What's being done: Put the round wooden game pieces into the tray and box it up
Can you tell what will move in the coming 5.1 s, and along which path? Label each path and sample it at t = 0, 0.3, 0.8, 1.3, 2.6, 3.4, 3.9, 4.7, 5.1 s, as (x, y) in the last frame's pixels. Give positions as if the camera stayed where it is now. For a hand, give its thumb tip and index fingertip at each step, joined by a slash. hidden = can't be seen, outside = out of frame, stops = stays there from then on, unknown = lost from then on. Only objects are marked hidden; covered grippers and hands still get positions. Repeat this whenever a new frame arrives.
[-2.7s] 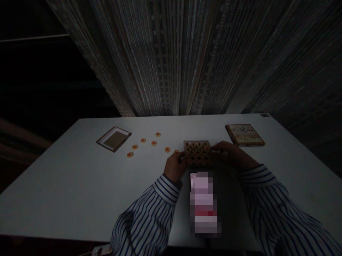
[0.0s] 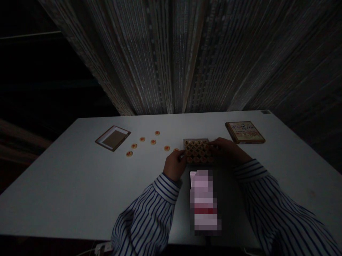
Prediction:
left hand: (185, 156)/(187, 151) (185, 156)/(186, 152) (185, 157)/(186, 152) (185, 157)/(186, 152) (185, 157)/(186, 152) (185, 162)/(187, 157) (181, 164)/(182, 159) (171, 167)/(172, 163) (171, 168)/(172, 163)
right hand: (210, 148)/(206, 146) (209, 148)/(206, 145) (210, 148)/(205, 145) (213, 148)/(208, 143) (213, 150)/(210, 145) (213, 154)/(208, 151) (216, 156)/(212, 149) (215, 158)/(212, 155) (215, 158)/(211, 155)

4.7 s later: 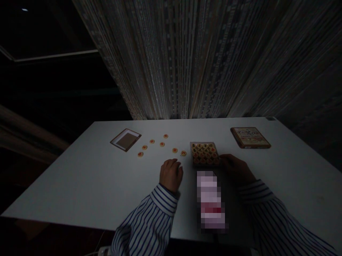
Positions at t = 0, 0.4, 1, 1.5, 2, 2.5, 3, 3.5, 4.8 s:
left hand: (180, 168)/(181, 164) (180, 168)/(181, 164) (180, 168)/(181, 164) (178, 167)/(179, 163) (163, 166)/(164, 162) (145, 165)/(144, 159) (140, 160)/(138, 153) (140, 157)/(139, 151) (143, 156)/(141, 151)
right hand: (222, 160)/(218, 158) (221, 160)/(218, 158) (222, 160)/(219, 158) (224, 156)/(221, 155) (207, 153)/(204, 150) (175, 153)/(172, 151) (157, 159)/(156, 156) (152, 160)/(152, 157) (157, 157)/(155, 151)

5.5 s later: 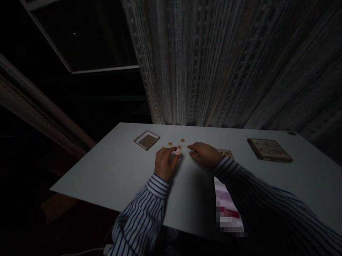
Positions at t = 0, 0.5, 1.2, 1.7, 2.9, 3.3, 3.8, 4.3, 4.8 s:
round wooden game piece: (177, 152) (189, 153) (199, 154) (204, 153) (216, 144) (217, 147) (217, 148) hidden hidden
left hand: (179, 155)/(177, 149) (190, 156)/(188, 149) (200, 157)/(198, 151) (205, 155)/(203, 150) (217, 147)/(216, 140) (218, 148)/(216, 142) (217, 152)/(217, 145) (214, 148)/(216, 145) (216, 147)/(216, 146)
right hand: (191, 154)/(187, 148) (205, 153)/(200, 147) (217, 151)/(211, 147) (227, 146)/(221, 144) (226, 142)/(224, 144) (224, 143)/(224, 145) (221, 146)/(221, 148) (222, 144)/(221, 147) (221, 146)/(218, 147)

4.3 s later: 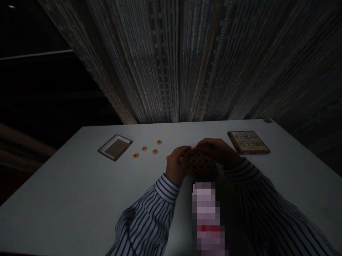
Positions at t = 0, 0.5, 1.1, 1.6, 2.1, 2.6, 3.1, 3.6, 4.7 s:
left hand: (189, 153)/(191, 148) (191, 151)/(192, 149) (190, 150)/(191, 149) (186, 152)/(187, 151) (184, 159)/(186, 156) stops
right hand: (196, 149)/(197, 150) (195, 152)/(193, 151) (193, 152)/(190, 152) (196, 151)/(194, 148) (202, 151)/(200, 148) (203, 156)/(201, 154) (203, 157)/(202, 156) (203, 157)/(201, 155) (205, 159)/(201, 157)

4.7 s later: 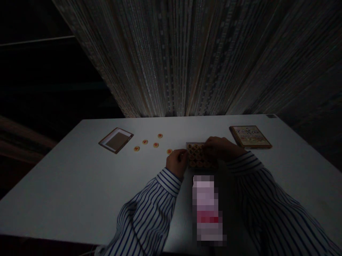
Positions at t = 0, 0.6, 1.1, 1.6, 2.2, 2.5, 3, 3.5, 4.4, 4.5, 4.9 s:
left hand: (185, 154)/(187, 151) (185, 153)/(187, 151) (185, 154)/(186, 151) (185, 160)/(186, 156) (187, 163)/(187, 158) (186, 163)/(187, 158) (187, 163)/(187, 158) (190, 167)/(189, 158) (188, 169)/(190, 158) (188, 169)/(189, 158) (188, 165)/(187, 158)
right hand: (207, 152)/(203, 151) (207, 152)/(203, 151) (208, 151)/(203, 148) (213, 148)/(209, 144) (207, 153)/(202, 149) (207, 152)/(202, 149) (207, 152)/(203, 150) (219, 153)/(214, 148) (214, 154)/(209, 150) (214, 154)/(209, 150) (218, 153)/(214, 149)

